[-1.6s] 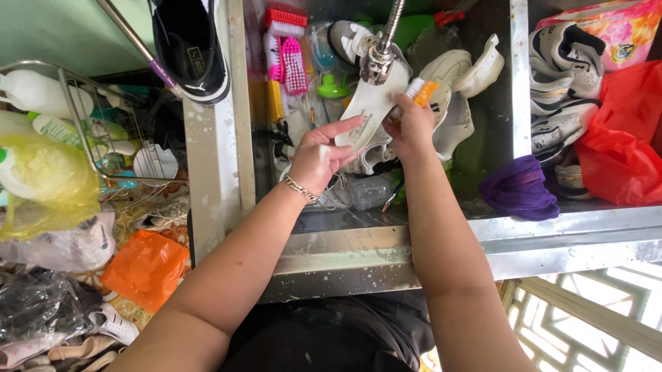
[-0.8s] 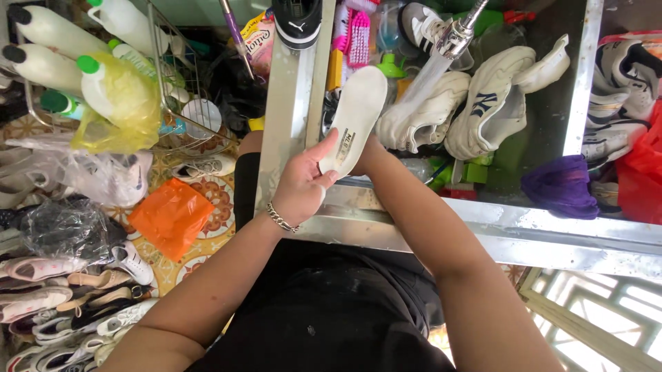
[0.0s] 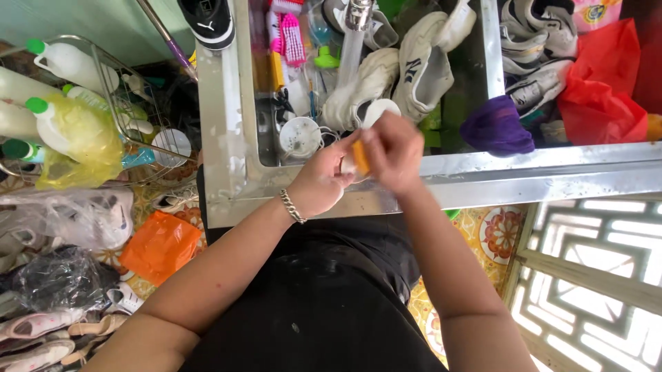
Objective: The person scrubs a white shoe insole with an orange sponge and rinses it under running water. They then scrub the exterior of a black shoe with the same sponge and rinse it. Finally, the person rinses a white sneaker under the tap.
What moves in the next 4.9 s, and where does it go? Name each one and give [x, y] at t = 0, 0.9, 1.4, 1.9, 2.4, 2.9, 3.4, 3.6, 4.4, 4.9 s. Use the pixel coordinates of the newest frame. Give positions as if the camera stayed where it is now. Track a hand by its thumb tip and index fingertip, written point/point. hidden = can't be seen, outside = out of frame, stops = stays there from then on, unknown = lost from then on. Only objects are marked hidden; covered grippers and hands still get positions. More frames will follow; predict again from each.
white insole: [372, 122] [386, 126] [400, 108] [388, 112] [368, 159] [379, 122] [378, 116] [352, 150] [341, 80] [370, 37]
orange scrub brush (sponge): [361, 157] [386, 140] [372, 161] [362, 158] [380, 145] [364, 167] [342, 173] [358, 149] [375, 85] [395, 43]
left hand: [345, 177]/[354, 135] [368, 170]/[376, 127] [359, 169]/[365, 120] [361, 172]/[365, 120] [358, 176]/[365, 135] [351, 172]/[367, 125] [353, 175]/[361, 132] [352, 173]/[356, 136] [324, 119]/[320, 84] [342, 83]/[336, 62]
right hand: [363, 131]/[370, 145] [390, 119]/[391, 136] [379, 130]/[383, 150] [377, 125]/[384, 144] [383, 119]/[386, 141] [369, 139]/[375, 155] [357, 133]/[364, 154] [366, 123]/[370, 142] [374, 50]/[364, 71] [358, 50]/[384, 35]

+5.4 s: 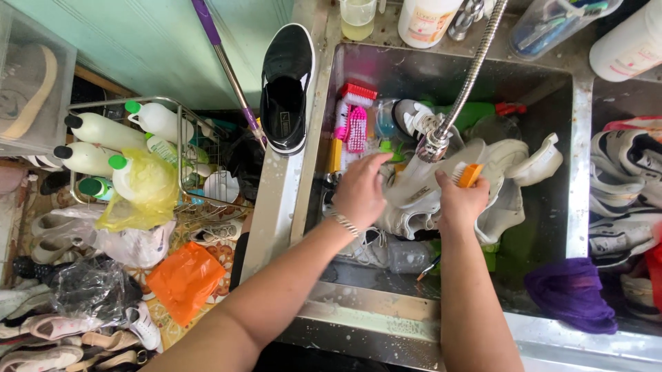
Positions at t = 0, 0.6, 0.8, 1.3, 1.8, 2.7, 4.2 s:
white insole: [439, 174] [451, 173] [447, 175] [438, 209] stops
orange scrub brush (sponge): [468, 176] [432, 171] [423, 183] [373, 275] [360, 321] [391, 306] [367, 328]
black slip-on shoe: [288, 89] [292, 83] [309, 138] [347, 248] [364, 268] [363, 277] [370, 272]
left hand: [375, 186]/[385, 155] [295, 119]/[291, 104] [299, 186]/[296, 141] [332, 311]/[342, 262] [354, 336]/[365, 294] [352, 341]/[361, 297] [355, 354]/[362, 299]
right hand: [435, 173]/[466, 173] [415, 166]/[425, 171] [417, 172]/[429, 173] [363, 288]/[379, 255] [351, 332]/[359, 301] [370, 322]/[371, 297] [361, 345]/[358, 321]

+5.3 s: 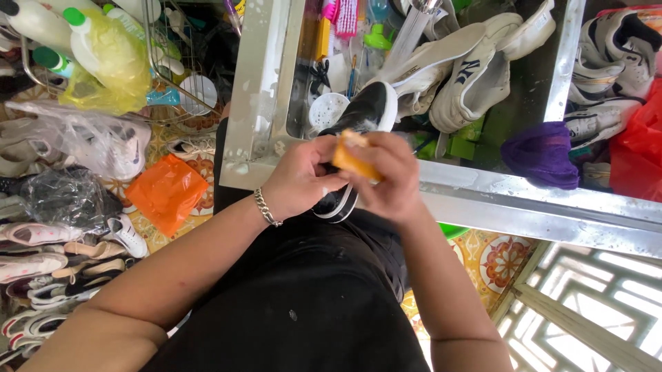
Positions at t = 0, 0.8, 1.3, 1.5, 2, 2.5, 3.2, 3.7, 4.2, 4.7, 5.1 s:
orange scrub brush (sponge): [355, 157] [434, 120] [422, 122] [429, 122] [430, 123] [433, 125] [435, 124] [422, 120] [409, 116] [386, 127] [406, 118]
black slip-on shoe: [357, 134] [353, 142] [384, 122] [388, 121] [391, 120] [394, 122] [395, 120] [386, 115] [371, 108] [378, 105] [379, 108]
left hand: [347, 180]/[353, 148] [338, 179]/[337, 139] [370, 147]/[360, 141] [370, 129]/[360, 131] [369, 128]/[360, 134] [351, 135]/[359, 133] [353, 139]/[364, 135] [364, 151]/[373, 118] [356, 148]/[355, 109] [373, 150]/[379, 111] [367, 152]/[374, 116]
right hand: [347, 164]/[350, 138] [418, 119]/[434, 103] [394, 115]/[399, 100] [397, 114]/[409, 102] [400, 114]/[413, 103] [403, 118]/[418, 101] [405, 114]/[418, 98] [406, 105]/[404, 99] [402, 124]/[424, 97] [374, 133]/[400, 105] [385, 128]/[410, 101]

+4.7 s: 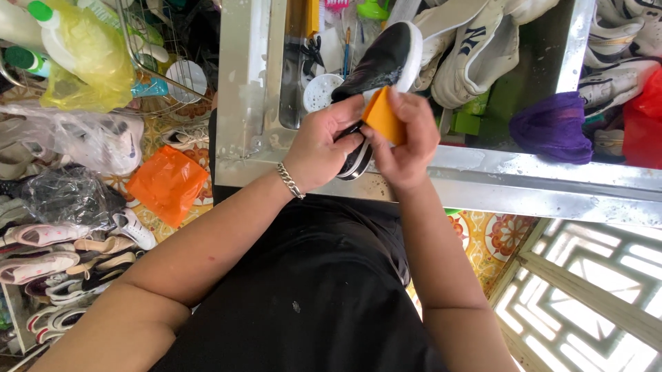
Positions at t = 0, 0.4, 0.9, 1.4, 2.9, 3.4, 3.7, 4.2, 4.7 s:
white insole: [443, 18] [443, 18] [443, 18] [443, 18] [437, 16] outside outside outside [405, 41]
orange scrub brush (sponge): [384, 116] [406, 104] [403, 107] [391, 113] [414, 98] stops
black slip-on shoe: [374, 88] [376, 91] [376, 90] [375, 89] outside outside stops
left hand: [372, 138]/[377, 95] [366, 141]/[371, 101] [367, 140]/[373, 98] [367, 137]/[374, 96] outside [367, 46]/[356, 24] [381, 52]/[384, 28] [404, 31]/[399, 51] [355, 18]/[358, 12]
right hand: [371, 124]/[398, 90] [383, 117]/[409, 85] [379, 119]/[408, 88] [379, 120]/[406, 87] [427, 27]/[427, 39] [400, 21]/[401, 27] [406, 15]/[411, 7] [425, 26]/[434, 14] [367, 53]/[402, 67]

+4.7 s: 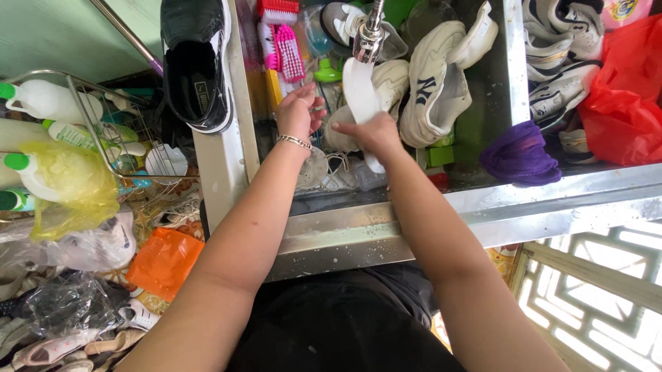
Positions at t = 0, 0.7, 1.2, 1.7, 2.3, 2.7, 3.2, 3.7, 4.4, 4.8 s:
white insole: [364, 109] [386, 101] [409, 101] [425, 96] [414, 87] [459, 63] [460, 78] [458, 71] [437, 112] [422, 79]
white Yankees sneaker: [374, 99] [351, 131] [351, 107] [369, 97] [363, 102] [348, 99] [343, 81] [305, 69] [307, 92] [307, 92]
white Yankees sneaker: [437, 85] [437, 85] [437, 85] [437, 85] [437, 85] [437, 85] [437, 85] [419, 86] [368, 89] [377, 81]
left hand: [312, 93]/[314, 86] [345, 104]/[345, 116] [347, 117]/[330, 90] [344, 137]/[344, 91] [346, 139]/[338, 107] [338, 111]/[315, 90] [312, 92]/[328, 102] [285, 82]/[304, 87] [376, 150]/[341, 104] [381, 142]/[350, 94]
right hand: [332, 123]/[366, 122] [362, 129]/[379, 109] [373, 121]/[395, 113] [393, 94]/[398, 98] [383, 84]/[393, 86] [418, 83]/[430, 80] [435, 101]/[462, 94] [423, 109]/[443, 91] [397, 123]/[411, 118] [385, 78]/[395, 77]

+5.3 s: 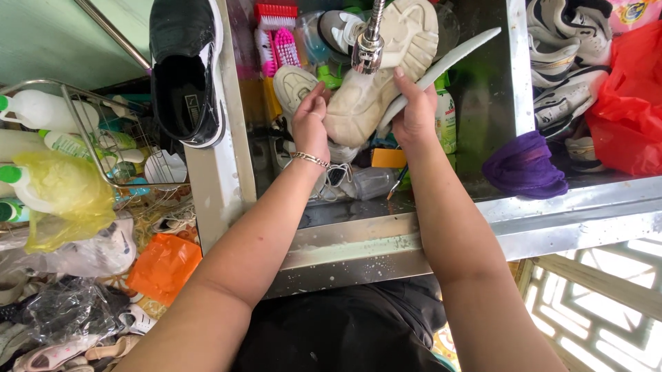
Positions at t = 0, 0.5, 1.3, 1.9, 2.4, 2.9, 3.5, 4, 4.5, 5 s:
white insole: [434, 72] [413, 75] [418, 103] [431, 81] [427, 77] [421, 72] [425, 71] [415, 75] [425, 66] [433, 72]
white Yankees sneaker: [383, 72] [357, 83] [358, 128] [391, 92] [388, 88] [383, 87] [384, 88] [375, 93] [381, 82] [388, 86]
left hand: [323, 97]/[323, 83] [318, 93]/[321, 99] [354, 109]/[336, 106] [384, 93]/[367, 102] [390, 80]/[370, 94] [368, 75]/[360, 87] [363, 79]/[365, 75] [358, 73]/[357, 84] [351, 80]/[356, 68] [389, 85]/[371, 100]
right hand: [396, 71]/[405, 57] [377, 68]/[381, 69] [377, 111]/[386, 114] [387, 77]/[400, 84] [382, 76]/[399, 84] [365, 77]/[392, 84] [368, 77]/[398, 86] [363, 80]/[391, 88] [369, 73]/[400, 81] [391, 68]/[404, 81]

